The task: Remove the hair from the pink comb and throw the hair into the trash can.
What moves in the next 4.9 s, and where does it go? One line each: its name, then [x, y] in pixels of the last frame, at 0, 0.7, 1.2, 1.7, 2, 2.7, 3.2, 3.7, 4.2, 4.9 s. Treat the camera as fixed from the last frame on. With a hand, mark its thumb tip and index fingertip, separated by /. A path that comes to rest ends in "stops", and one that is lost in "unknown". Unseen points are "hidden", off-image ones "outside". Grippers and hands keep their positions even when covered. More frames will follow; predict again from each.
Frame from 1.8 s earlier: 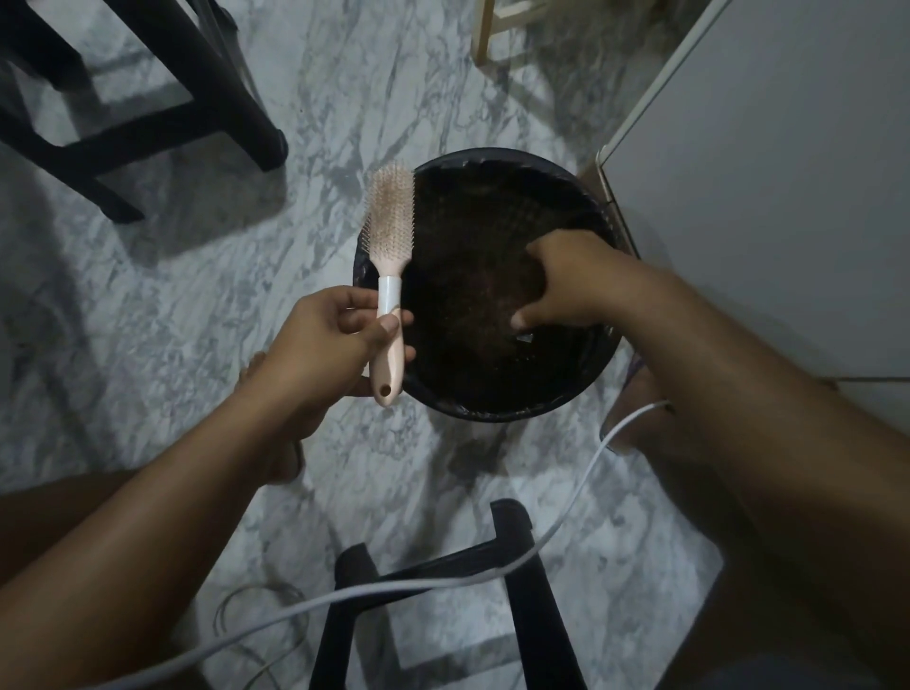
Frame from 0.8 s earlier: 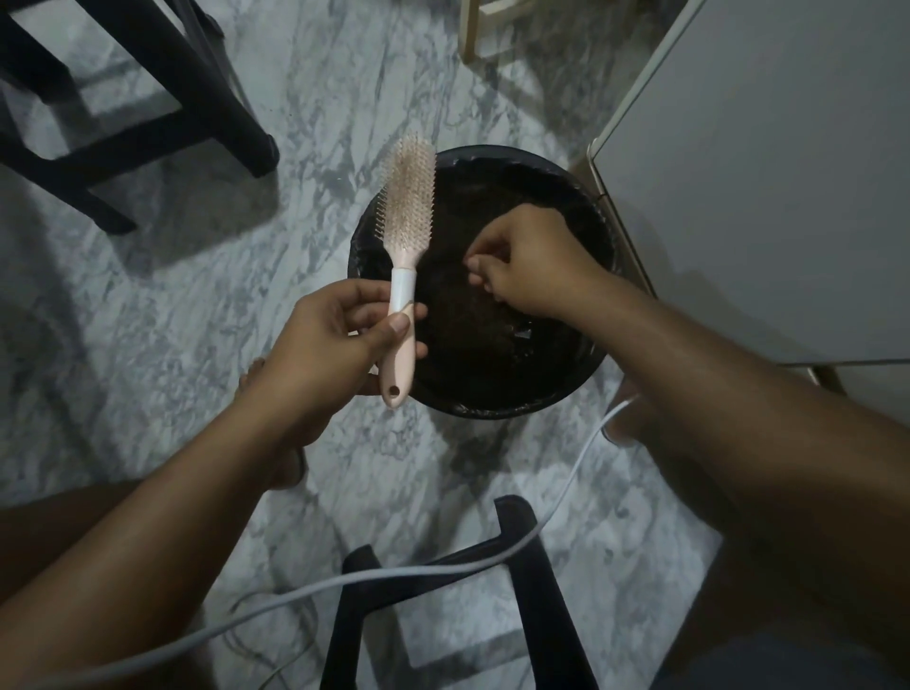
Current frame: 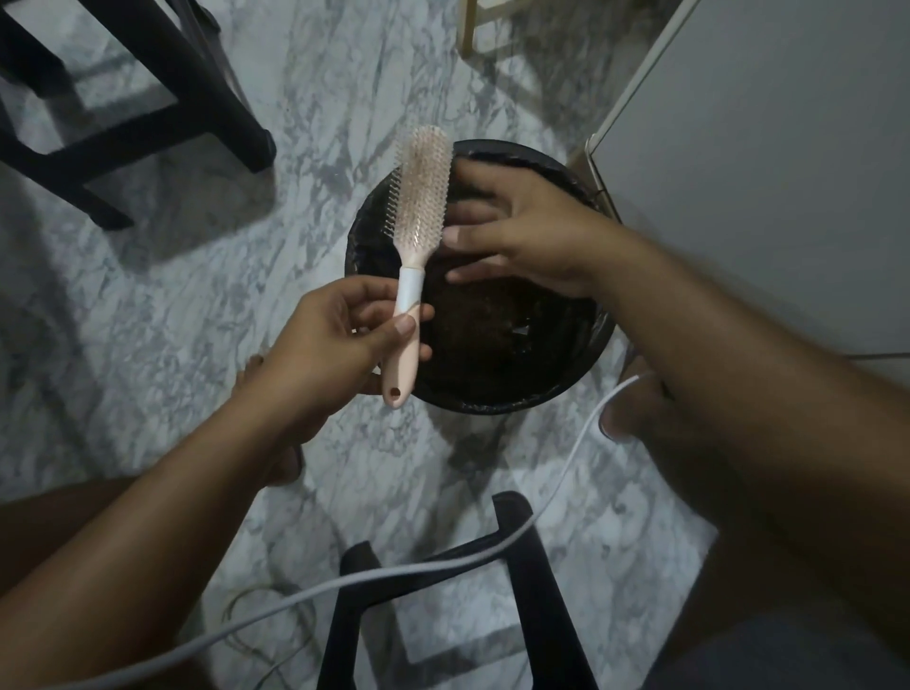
pink hairbrush: [412, 263] [391, 234] [404, 265] [412, 266] [403, 268] [431, 305] [447, 314] [421, 305] [423, 298] [403, 291]
left hand: [408, 316]/[414, 295] [390, 292]/[397, 269] [405, 316]/[404, 295] [412, 317]/[410, 294] [408, 319]/[402, 295] [429, 357]/[431, 322] [448, 369]/[456, 343] [429, 353]/[433, 330] [429, 349]/[435, 323] [413, 335]/[421, 314]
right hand: [451, 251]/[437, 185] [522, 345]/[534, 352] [438, 225]/[426, 208] [545, 166]/[537, 187] [512, 253]/[498, 220] [442, 228]/[467, 205] [461, 185]/[467, 196] [537, 80]/[530, 93] [452, 245]/[442, 140] [473, 130]/[466, 129]

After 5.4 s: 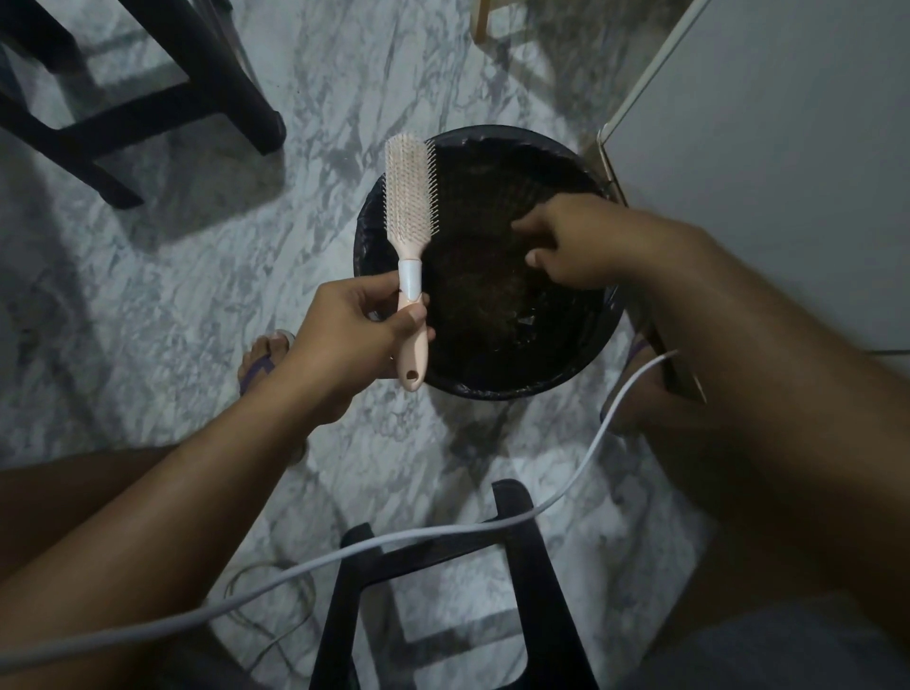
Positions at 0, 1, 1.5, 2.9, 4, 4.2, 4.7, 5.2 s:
pink hairbrush: [409, 259] [446, 296] [443, 264] [445, 265] [434, 278] [439, 273] [438, 262] [432, 258]
left hand: [418, 306]/[425, 288] [442, 347]/[458, 321] [439, 314]/[462, 288] [430, 318]/[455, 286] [425, 322]/[447, 292] [430, 320]/[450, 283] [432, 310]/[452, 271] [426, 307]/[448, 270]
right hand: [527, 259]/[515, 226] [450, 216]/[463, 202] [518, 76]/[511, 89] [479, 179]/[483, 150] [489, 204]/[476, 164] [457, 214]/[465, 163] [466, 176]/[467, 182] [449, 180]/[453, 131]

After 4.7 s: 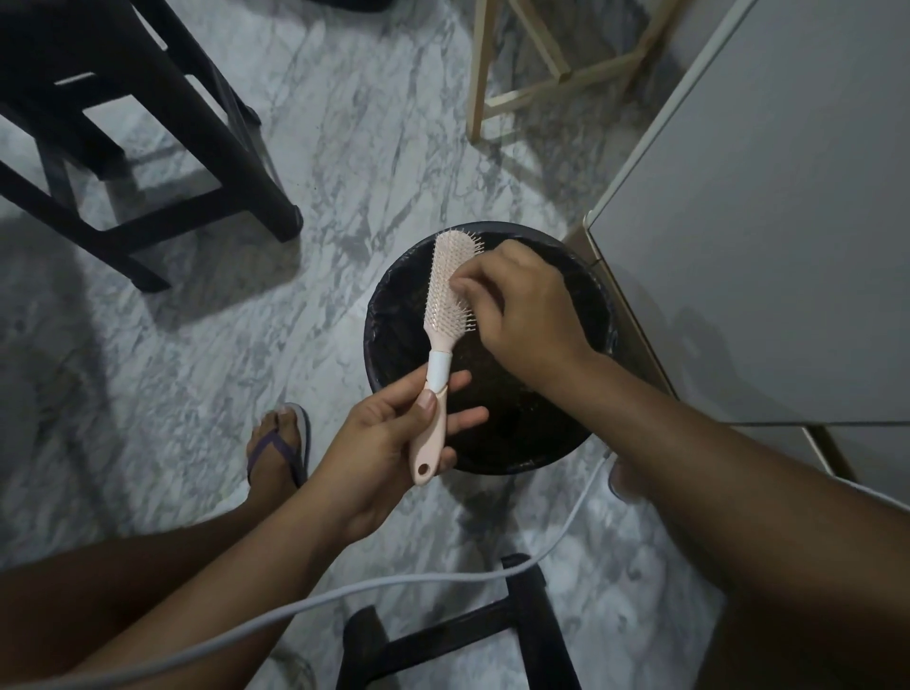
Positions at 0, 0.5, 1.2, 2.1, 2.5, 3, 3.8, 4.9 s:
pink hairbrush: [441, 351] [436, 348] [449, 356] [442, 343] [456, 347] [415, 311] [438, 347] [435, 353]
left hand: [436, 396]/[454, 358] [431, 393]/[450, 357] [435, 404]/[456, 368] [427, 392]/[448, 358] [440, 398]/[466, 364] [408, 368]/[434, 333] [428, 394]/[444, 358] [426, 396]/[445, 366]
right hand: [464, 278]/[465, 281] [449, 285]/[452, 244] [472, 276]/[484, 235] [561, 144]/[567, 143] [506, 215]/[451, 256] [475, 343]/[500, 370] [450, 289]/[454, 278] [460, 284]/[460, 283]

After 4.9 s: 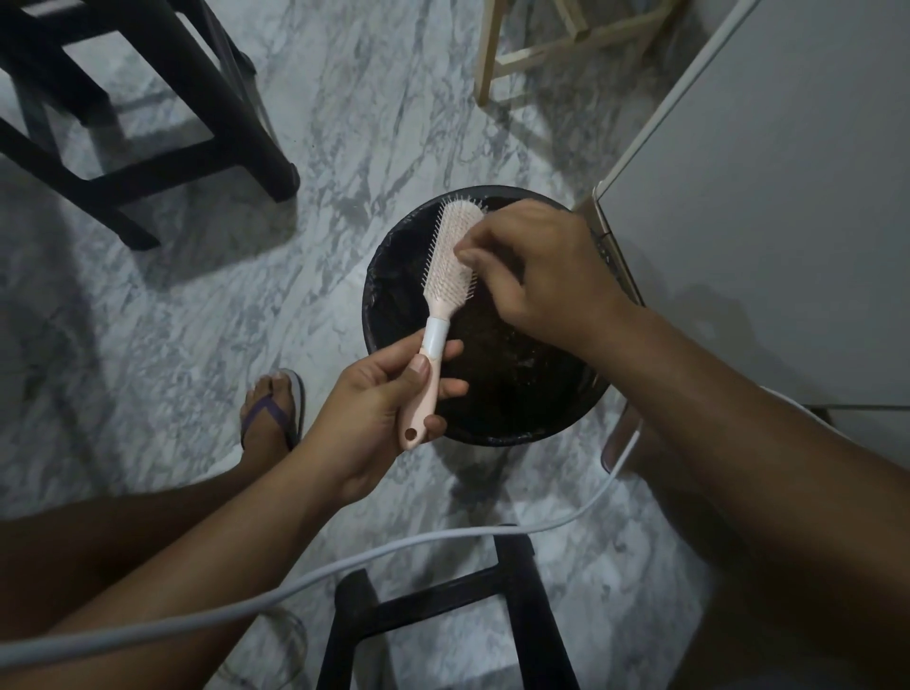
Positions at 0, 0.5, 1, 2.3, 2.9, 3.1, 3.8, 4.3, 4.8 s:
pink hairbrush: [438, 319] [436, 309] [452, 319] [437, 302] [449, 321] [450, 317] [448, 316] [448, 313] [442, 299]
left hand: [427, 363]/[447, 333] [426, 354]/[445, 317] [436, 364]/[458, 333] [423, 351]/[446, 318] [434, 367]/[458, 333] [437, 365]/[462, 333] [437, 361]/[459, 328] [435, 361]/[457, 325] [433, 354]/[456, 314]
right hand: [468, 246]/[468, 245] [447, 268]/[444, 239] [509, 194]/[503, 205] [521, 195]/[506, 192] [470, 261]/[478, 254] [482, 242]/[487, 245] [454, 272]/[449, 262] [491, 204]/[485, 214] [479, 250]/[487, 235]

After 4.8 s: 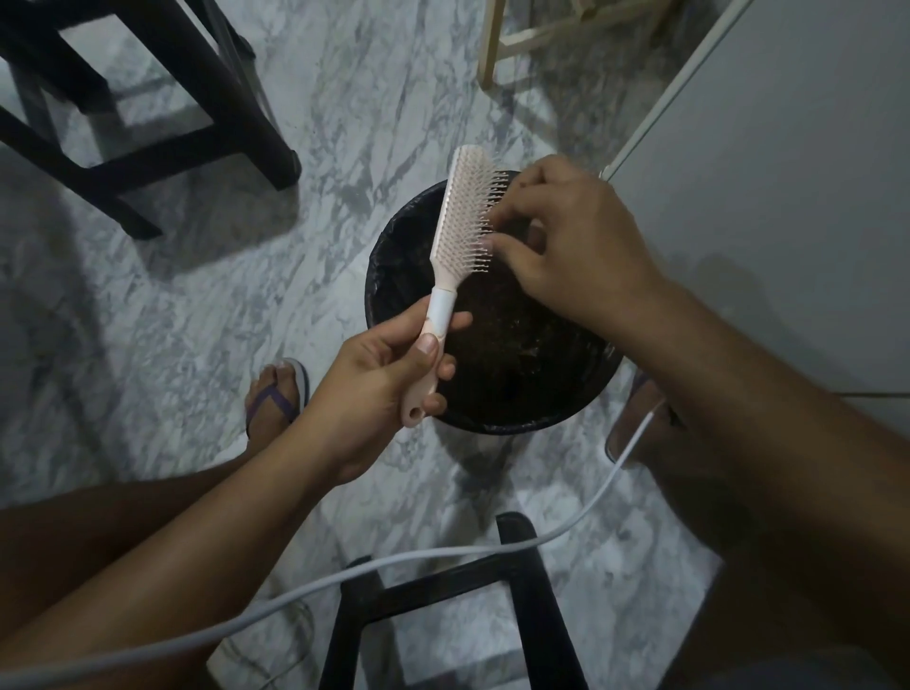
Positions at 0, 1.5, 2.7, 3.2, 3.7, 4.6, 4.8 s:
pink hairbrush: [445, 286] [470, 333] [460, 330] [462, 322] stops
left hand: [436, 341]/[459, 301] [459, 387]/[483, 346] [448, 378]/[471, 338] stops
right hand: [483, 235]/[490, 220] [505, 206]/[500, 213] [494, 250]/[507, 245] [532, 172]/[524, 181] [499, 225]/[504, 213] [524, 178]/[514, 189] [512, 220]/[512, 214]

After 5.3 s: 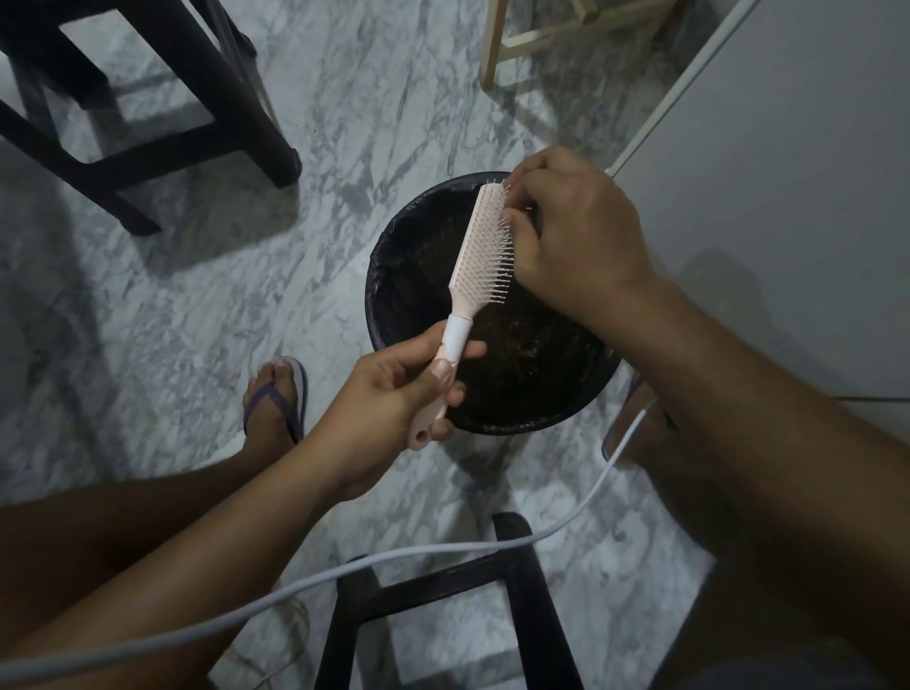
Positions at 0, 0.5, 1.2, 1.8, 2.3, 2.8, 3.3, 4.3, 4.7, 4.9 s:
pink hairbrush: [461, 314] [456, 316] [461, 326] [442, 306] [468, 308] [469, 294] [457, 310] [454, 296] stops
left hand: [447, 363]/[476, 326] [444, 365]/[466, 329] [448, 370]/[469, 334] [433, 352]/[455, 322] [451, 362]/[477, 322] [455, 361]/[486, 318] [445, 361]/[466, 323] [446, 346]/[468, 310] [442, 353]/[469, 320] [439, 347]/[467, 312]
right hand: [508, 211]/[512, 207] [558, 146]/[537, 180] [503, 236]/[509, 244] [527, 246]/[535, 250] [531, 167]/[513, 170] [528, 271]/[529, 267] [476, 255]/[469, 250] [471, 239]/[479, 245] [562, 140]/[551, 160] [495, 216]/[489, 221]

